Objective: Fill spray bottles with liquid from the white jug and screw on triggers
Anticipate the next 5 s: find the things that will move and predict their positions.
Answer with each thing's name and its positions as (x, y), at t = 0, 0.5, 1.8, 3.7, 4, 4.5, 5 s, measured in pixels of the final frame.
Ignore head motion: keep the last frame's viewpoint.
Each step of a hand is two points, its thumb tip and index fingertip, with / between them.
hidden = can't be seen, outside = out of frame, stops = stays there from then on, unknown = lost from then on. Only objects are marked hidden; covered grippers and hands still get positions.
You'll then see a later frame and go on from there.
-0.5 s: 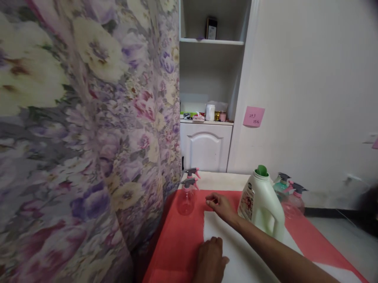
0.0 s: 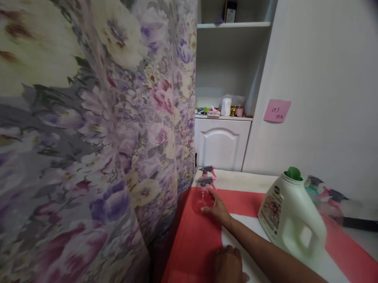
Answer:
clear pink spray bottle body: (203, 200) (202, 201) outside outside outside outside outside
grey and pink spray trigger with tube: (206, 182) (206, 183) (306, 262) (334, 280) (323, 278) (324, 280) (334, 282)
left hand: (244, 281)/(238, 257) outside/(239, 257) (297, 278)/(300, 268) outside outside outside/(312, 278) outside
right hand: (202, 209)/(207, 191) (200, 210)/(205, 190) outside/(273, 265) unknown

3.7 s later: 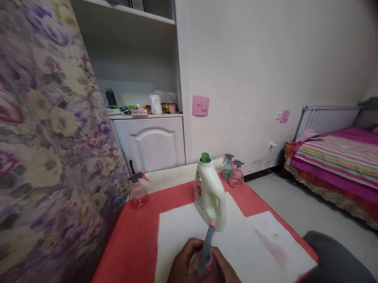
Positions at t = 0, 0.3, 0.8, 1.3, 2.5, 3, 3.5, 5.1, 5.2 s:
clear pink spray bottle body: (204, 271) (205, 275) (206, 276) (208, 279) (208, 280) (206, 279) (203, 281) stops
grey and pink spray trigger with tube: (207, 246) (207, 247) (208, 247) (208, 247) (208, 248) (209, 249) (183, 242) (124, 238) (124, 239)
left hand: (212, 269)/(208, 252) (211, 266)/(212, 253) (212, 267)/(210, 247) (212, 270)/(214, 247) (210, 266)/(213, 250) (209, 265)/(207, 253) (193, 251)/(186, 235) (134, 238)/(131, 229) unknown

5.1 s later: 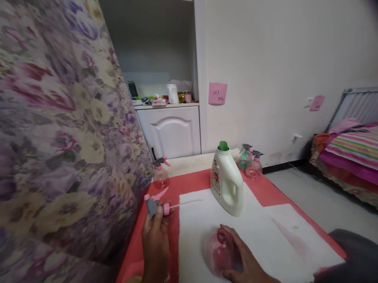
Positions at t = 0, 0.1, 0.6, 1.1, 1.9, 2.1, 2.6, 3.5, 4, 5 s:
white jug with green spout: (226, 180) (226, 180) (226, 180) (226, 180) (226, 180) (226, 180) (226, 180) (225, 181) (254, 196) (278, 227)
clear pink spray bottle body: (219, 252) (219, 253) (220, 254) (220, 253) (218, 250) (219, 249) (220, 250) (218, 244) (218, 244) (206, 225)
grey and pink spray trigger with tube: (155, 207) (155, 208) (154, 212) (144, 228) (148, 231) stops
right hand: (227, 275)/(223, 229) (226, 275)/(223, 229) (226, 275)/(222, 230) (225, 275)/(221, 229) (225, 271)/(222, 226) (224, 274)/(222, 226) (239, 247)/(235, 217) (236, 177)/(237, 194) (271, 183)/(280, 206) (271, 203)/(281, 213)

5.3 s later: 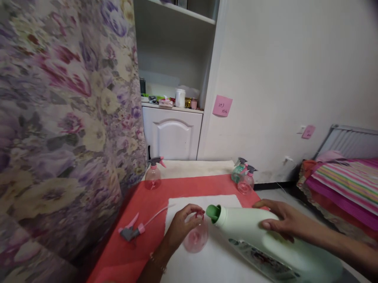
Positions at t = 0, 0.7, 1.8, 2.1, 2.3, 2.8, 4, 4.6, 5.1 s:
white jug with green spout: (269, 242) (262, 236) (266, 231) (266, 230) (266, 229) (264, 227) stops
right hand: (260, 224)/(257, 215) (253, 225)/(247, 219) (253, 224)/(239, 201) (253, 224)/(238, 200) (253, 224)/(239, 199) (251, 222)/(239, 201) (250, 220)/(238, 197) stops

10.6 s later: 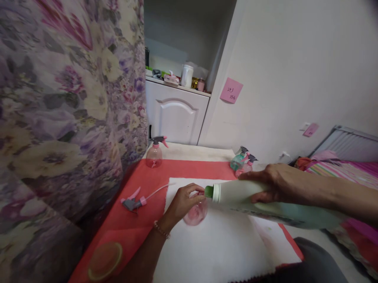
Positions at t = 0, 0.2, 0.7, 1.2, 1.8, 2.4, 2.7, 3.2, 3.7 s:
white jug with green spout: (269, 203) (269, 203) (269, 203) (270, 202) (270, 202) (270, 202) (270, 202) (269, 212) (263, 201)
right hand: (253, 197)/(241, 182) (251, 197)/(242, 183) (252, 198)/(240, 181) (252, 197)/(241, 181) (252, 196)/(241, 181) (252, 199)/(241, 182) (253, 198)/(241, 181) (255, 204)/(244, 184) (261, 182)/(256, 171)

